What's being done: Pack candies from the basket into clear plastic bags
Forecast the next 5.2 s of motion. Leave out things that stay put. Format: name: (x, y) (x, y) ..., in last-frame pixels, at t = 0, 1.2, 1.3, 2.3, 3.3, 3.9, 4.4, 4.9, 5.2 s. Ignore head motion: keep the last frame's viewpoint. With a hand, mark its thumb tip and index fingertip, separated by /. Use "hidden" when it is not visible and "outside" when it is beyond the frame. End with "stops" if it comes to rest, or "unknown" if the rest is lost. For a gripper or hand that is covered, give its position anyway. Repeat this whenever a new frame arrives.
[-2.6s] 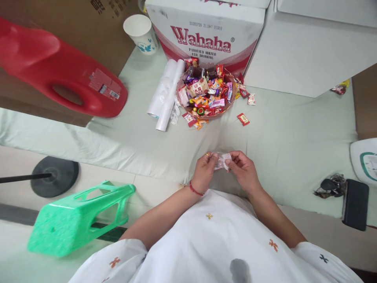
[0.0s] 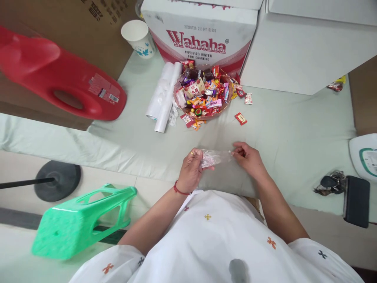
clear plastic film: (216, 158) (215, 163) (223, 161) (231, 158) (235, 162) (232, 158) (237, 159) (235, 161) (233, 161)
left hand: (203, 150)/(201, 158) (219, 152)/(210, 159) (215, 145)/(208, 147) (223, 157)/(219, 160) (227, 150)/(222, 153) (231, 152)/(227, 155) (229, 153)/(225, 155) (230, 148)/(227, 153) (237, 153)/(231, 156)
right hand: (231, 152)/(233, 146) (223, 166)/(222, 163) (224, 159)/(224, 163) (232, 155)/(233, 154) (234, 160)/(233, 162) (233, 160)/(232, 159) (240, 152)/(239, 155) (237, 159)/(232, 158) (234, 161)/(229, 159)

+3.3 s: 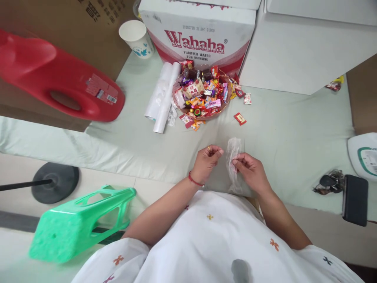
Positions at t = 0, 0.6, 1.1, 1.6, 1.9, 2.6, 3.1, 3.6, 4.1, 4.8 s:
clear plastic film: (234, 163) (231, 158) (236, 159) (234, 162) (232, 161) (240, 157) (234, 152) (229, 148) (241, 154) (248, 155)
left hand: (226, 150)/(221, 153) (230, 152)/(226, 155) (228, 153)/(224, 155) (229, 148)/(226, 154) (236, 153)/(230, 156) (225, 156)/(220, 156) (221, 147)/(216, 148) (235, 157)/(227, 164) (227, 150)/(225, 156) (246, 149)/(242, 158)
right hand: (233, 161)/(232, 162) (232, 160)/(231, 160) (239, 152)/(238, 155) (236, 159)/(231, 158) (233, 162)/(228, 160) (253, 146)/(252, 154) (237, 154)/(237, 159) (232, 154)/(233, 158) (255, 150)/(259, 155) (261, 142)/(264, 148)

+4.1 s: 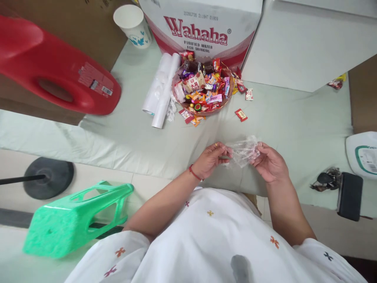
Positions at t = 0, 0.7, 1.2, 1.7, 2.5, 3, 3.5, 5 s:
clear plastic film: (243, 151) (249, 151) (250, 142) (243, 144) (235, 136) (230, 139) (233, 143) (228, 154)
left hand: (229, 147)/(226, 153) (248, 146)/(243, 155) (246, 135)/(239, 140) (232, 130)/(231, 137) (228, 126)/(226, 137) (221, 124)/(220, 136) (224, 128)/(222, 138) (217, 132)/(217, 141)
right hand: (256, 146)/(260, 151) (263, 139)/(265, 145) (256, 144)/(253, 147) (252, 144)/(249, 149) (242, 144)/(241, 149) (241, 145)/(240, 150) (243, 146)/(244, 152) (250, 147)/(246, 134)

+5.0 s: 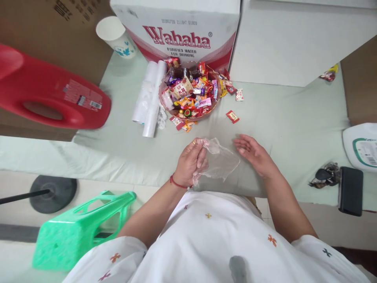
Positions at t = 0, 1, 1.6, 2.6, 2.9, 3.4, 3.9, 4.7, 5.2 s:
clear plastic film: (218, 160) (218, 155) (222, 154) (226, 153) (224, 152) (222, 154) (222, 155) (220, 150) (219, 150)
left hand: (205, 139)/(206, 147) (204, 143)/(192, 136) (201, 133)/(198, 131) (218, 153)/(216, 137) (216, 151)/(216, 136) (217, 149)/(216, 135) (221, 153)/(217, 136) (217, 155)/(211, 137) unknown
right hand: (241, 150)/(238, 136) (234, 135)/(235, 141) (236, 149)/(238, 144) (254, 163)/(256, 164) (219, 179)/(221, 174) (204, 191)/(204, 193) (225, 130)/(231, 132) (205, 112)/(199, 102) (206, 118)/(198, 105)

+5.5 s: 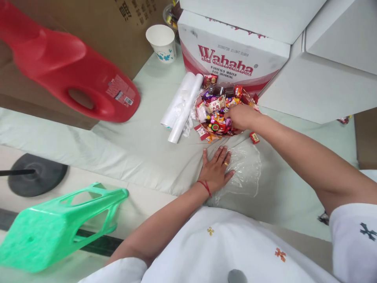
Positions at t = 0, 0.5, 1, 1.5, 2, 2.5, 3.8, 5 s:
bunch of red and orange wrapped candies: (231, 122) (246, 158) (232, 166) stops
left hand: (235, 171)/(231, 153) (233, 172)/(229, 150) (226, 172)/(228, 152) (228, 172)/(231, 162) (232, 172)/(229, 149) (233, 167)/(222, 151) (229, 167)/(233, 165) (216, 171)/(224, 170)
right hand: (234, 124)/(228, 122) (245, 161)/(235, 163) (241, 169)/(229, 158) (238, 166)/(230, 162) (238, 152)/(233, 149) (236, 153)/(232, 153) (236, 152)/(231, 153) (250, 164)/(244, 163)

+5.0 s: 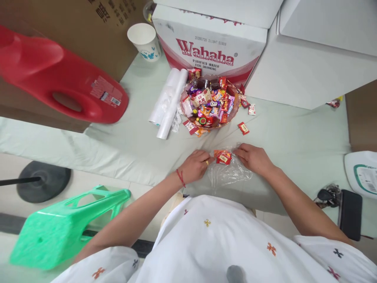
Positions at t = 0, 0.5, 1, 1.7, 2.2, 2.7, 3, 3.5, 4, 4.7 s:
clear plastic film: (228, 165) (230, 165) (224, 160) (220, 159) (223, 160) (226, 158) (224, 158) (226, 158) (225, 161) (220, 169)
bunch of red and orange wrapped candies: (223, 157) (224, 158) (223, 160) (222, 159) (223, 160) (223, 159) (223, 158) (225, 160) (225, 163) (222, 167)
left hand: (207, 164)/(215, 162) (207, 169)/(219, 157) (214, 165)/(221, 162) (211, 155)/(211, 162) (213, 158)/(219, 155) (215, 159)/(221, 154) (209, 155)/(211, 148) (223, 157)/(221, 153) (221, 158)/(221, 157) (206, 176)/(216, 173)
right hand: (240, 155)/(234, 154) (232, 184)/(226, 182) (225, 156)/(219, 155) (219, 148)/(217, 149) (223, 150)/(221, 145) (236, 148)/(239, 151) (235, 146)/(237, 143) (235, 147)/(235, 147) (234, 149)/(235, 149) (228, 173)/(216, 163)

